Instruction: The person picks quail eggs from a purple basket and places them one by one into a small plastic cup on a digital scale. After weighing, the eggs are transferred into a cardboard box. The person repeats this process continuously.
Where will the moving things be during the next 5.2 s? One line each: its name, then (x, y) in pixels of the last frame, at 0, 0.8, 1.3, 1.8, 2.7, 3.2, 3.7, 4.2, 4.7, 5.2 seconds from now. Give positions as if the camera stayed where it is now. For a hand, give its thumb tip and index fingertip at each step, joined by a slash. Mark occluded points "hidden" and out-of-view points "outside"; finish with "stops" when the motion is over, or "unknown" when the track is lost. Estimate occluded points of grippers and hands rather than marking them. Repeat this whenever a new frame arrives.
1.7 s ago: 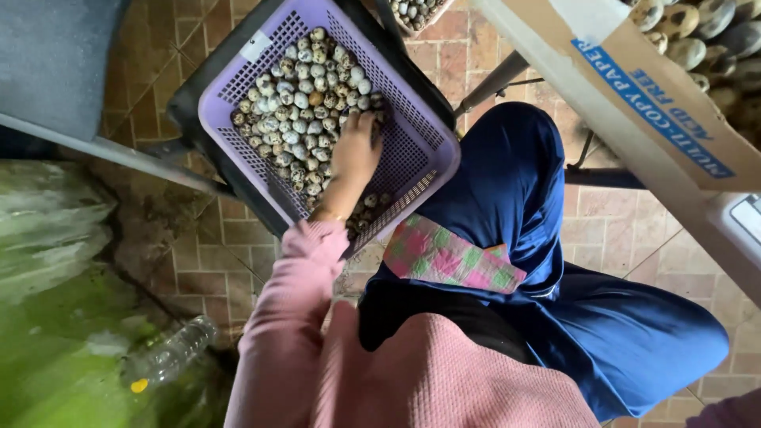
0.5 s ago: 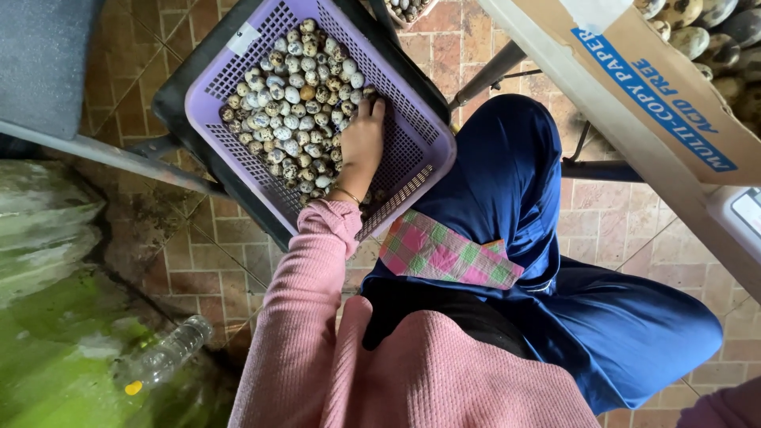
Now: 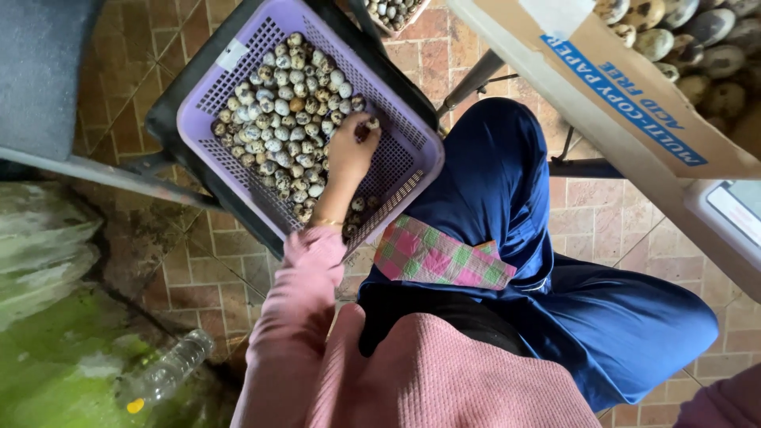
dark-blotched quail egg: (372, 124) (698, 335) (724, 338) outside outside outside stops
finely speckled quail egg: hidden (630, 346) (646, 349) (639, 307) (590, 277) (576, 248) hidden hidden hidden hidden
left hand: (378, 131)/(370, 119) (659, 339)/(675, 327) (670, 342)/(685, 336) (657, 290)/(664, 309) (594, 288)/(611, 275) (576, 258)/(597, 244) (522, 197)/(531, 191) (527, 186)/(536, 186) (527, 188)/(530, 192) (525, 188)/(523, 195)

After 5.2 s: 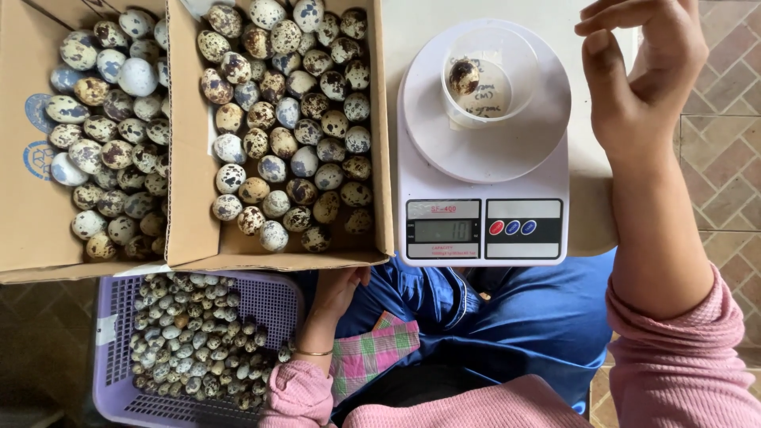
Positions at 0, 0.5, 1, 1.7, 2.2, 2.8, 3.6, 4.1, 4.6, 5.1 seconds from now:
dark-blotched quail egg: (464, 76) (464, 76) (464, 76) (464, 76) (453, 72) (473, 51) (260, 61) (262, 64) stops
finely speckled quail egg: hidden hidden hidden hidden hidden (356, 254) (353, 256) (349, 276) (400, 199) (480, 77)
left hand: (358, 255)/(363, 258) (356, 256)/(363, 253) (357, 257)/(365, 252) (347, 256)/(358, 242) (345, 254)/(354, 238) (345, 257)/(355, 240) (345, 263)/(350, 241) (348, 290)/(356, 274) (391, 349)/(399, 280) (349, 261)/(350, 257)
right hand: (591, 36)/(590, 34) (586, 36)/(586, 37) (573, 54)/(577, 49) (495, 86)/(502, 57) (457, 82)/(485, 45) (477, 70)/(495, 35) (277, 68)/(249, 42) (309, 282)/(292, 277) (413, 357)/(380, 337) (476, 92)/(485, 58)

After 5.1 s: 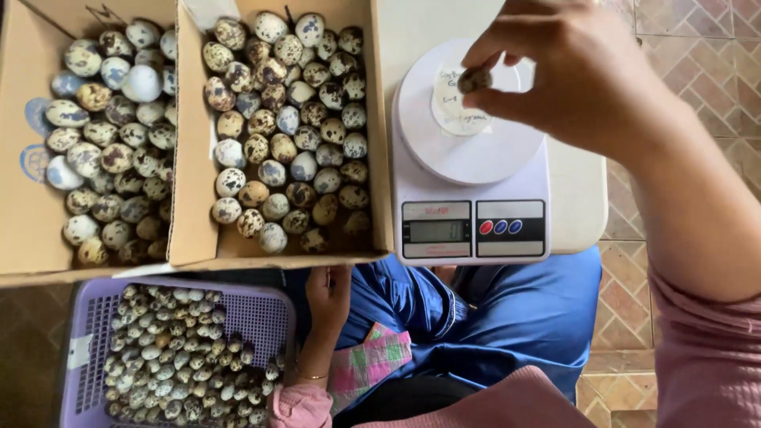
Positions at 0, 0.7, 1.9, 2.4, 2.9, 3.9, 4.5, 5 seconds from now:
finely speckled quail egg: (474, 82) (463, 101) (458, 82) stops
right hand: (471, 95)/(478, 64) (461, 100)/(473, 80) (588, 25)/(591, 29) (585, 26)/(588, 31) (578, 29)/(582, 31) (570, 31)/(570, 32) stops

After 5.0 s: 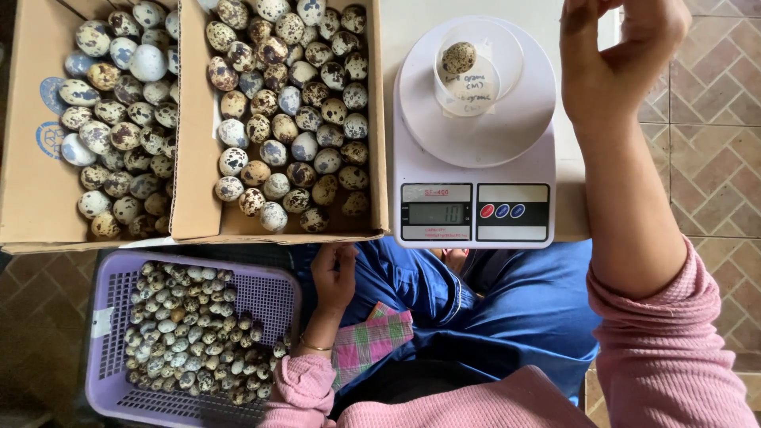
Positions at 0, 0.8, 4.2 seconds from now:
left hand: (352, 249)/(355, 239) (349, 251)/(354, 242) (224, 275)/(210, 280)
right hand: (573, 3)/(573, 2) (474, 47)/(499, 29) (622, 100)/(623, 96)

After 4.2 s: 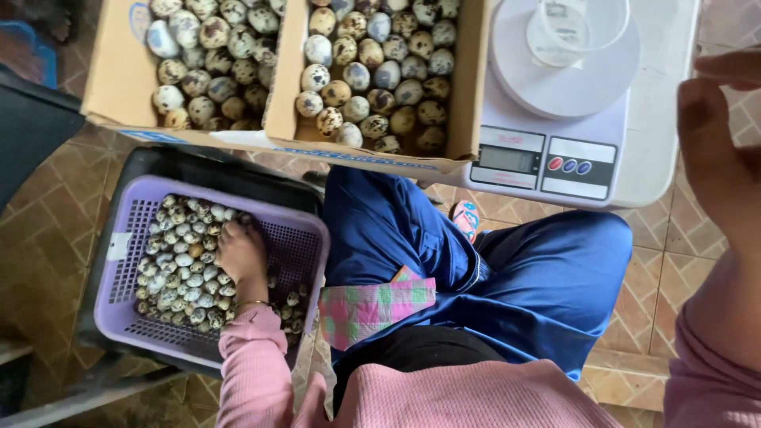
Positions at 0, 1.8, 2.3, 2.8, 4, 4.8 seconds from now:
pale brown-patched quail egg: hidden (618, 23) (555, 39) (582, 24) stops
left hand: (247, 224)/(234, 227) (455, 253)/(468, 264) (440, 259)/(456, 255) (389, 218)/(405, 226) (370, 211)/(389, 234) (367, 212)/(385, 235)
right hand: (707, 78)/(712, 72) (606, 46)/(627, 25) (556, 56)/(559, 28) outside/(710, 4) (691, 2)/(694, 10) outside/(685, 12)

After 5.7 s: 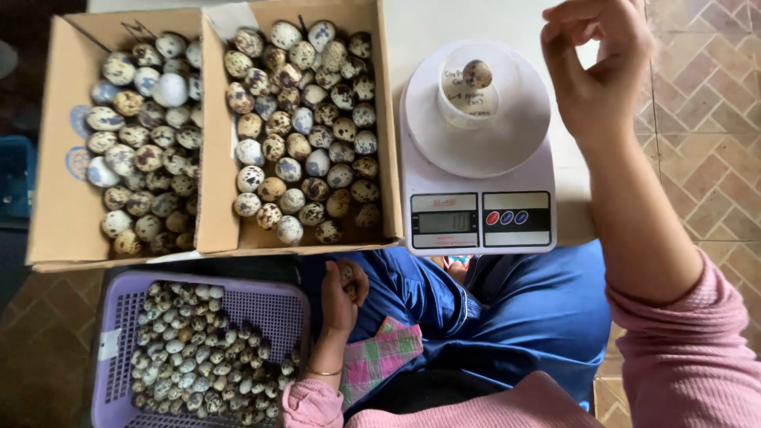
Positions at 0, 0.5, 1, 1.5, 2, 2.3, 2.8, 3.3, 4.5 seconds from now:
pale brown-patched quail egg: (477, 75) (477, 75) (463, 63) (335, 64) (309, 77) (318, 76) stops
grayish speckled quail egg: (346, 273) (339, 274) (338, 274) (338, 274) (333, 272) (355, 245) (405, 184) (484, 88) (488, 68)
left hand: (324, 263)/(356, 278) (318, 264)/(351, 279) (318, 264)/(351, 280) (317, 265)/(350, 282) (310, 270)/(343, 278) (353, 298)/(372, 297) (429, 367)/(421, 354) (406, 310)/(411, 297) (346, 261)/(357, 263)
right hand: (551, 30)/(550, 23) (450, 63)/(491, 53) (449, 68)/(486, 49) (340, 66)/(346, 49) (301, 77)/(293, 34) (321, 230)/(312, 233) (428, 377)/(390, 351) (493, 95)/(486, 75) (596, 18)/(588, 7)

